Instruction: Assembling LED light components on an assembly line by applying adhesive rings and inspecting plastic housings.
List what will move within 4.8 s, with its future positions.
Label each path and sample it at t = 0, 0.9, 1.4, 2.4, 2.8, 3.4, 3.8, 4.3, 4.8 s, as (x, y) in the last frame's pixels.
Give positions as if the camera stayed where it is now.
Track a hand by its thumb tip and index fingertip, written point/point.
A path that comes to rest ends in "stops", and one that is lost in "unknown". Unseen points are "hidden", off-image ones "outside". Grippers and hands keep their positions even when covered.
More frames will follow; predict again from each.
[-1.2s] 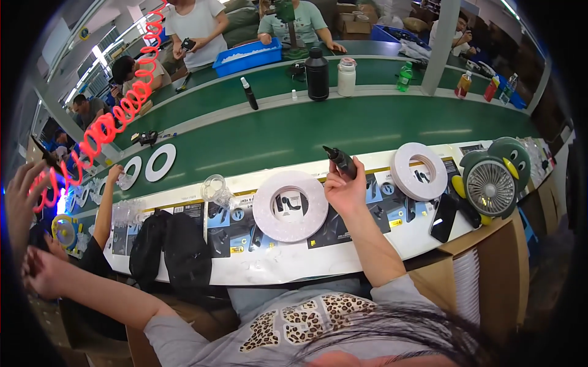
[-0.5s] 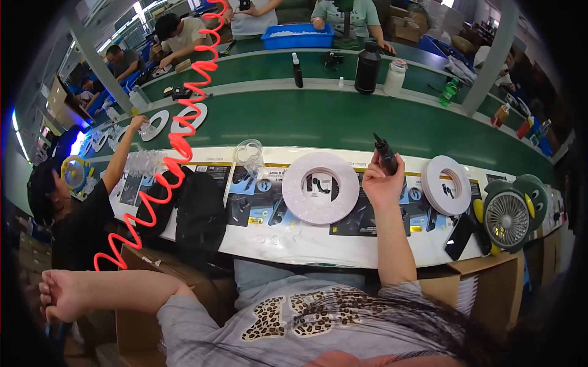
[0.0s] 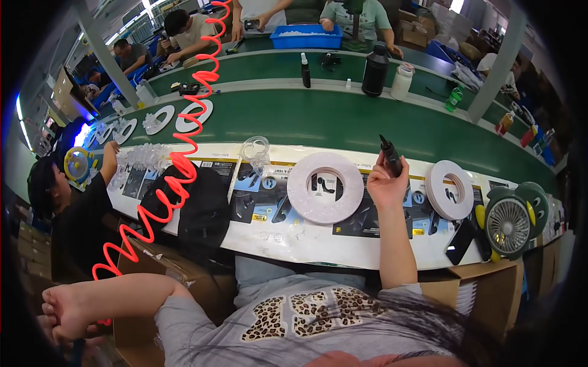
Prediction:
black glue bottle with nozzle: (391, 158) (398, 161) (395, 164) (386, 168) (378, 181) stops
clear plastic housing: (256, 153) (256, 153) (267, 150) (310, 157) (314, 164) (313, 164) stops
red coiled air hose: (182, 163) (197, 101) stops
right hand: (403, 157)/(389, 152) (406, 158)/(393, 155) (406, 161)/(391, 155) (402, 162)/(388, 158) (386, 181)/(384, 166) unknown

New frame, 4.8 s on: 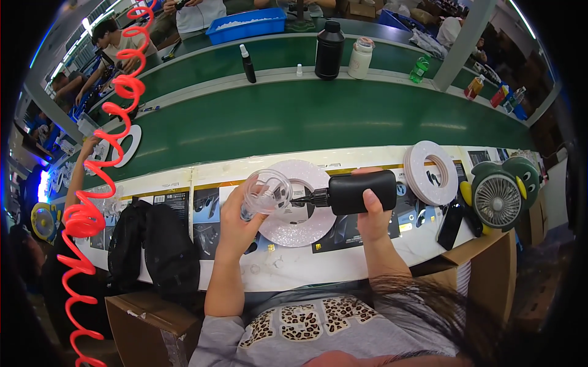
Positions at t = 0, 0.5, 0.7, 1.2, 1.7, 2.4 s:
clear plastic housing: (267, 193) (267, 196) (267, 196) (267, 199) (266, 200) (267, 206)
left hand: (271, 208)/(255, 178) (269, 210)/(253, 184) (265, 207)/(254, 182) (259, 209)/(252, 180) (255, 208)/(251, 183) (253, 212)/(256, 189)

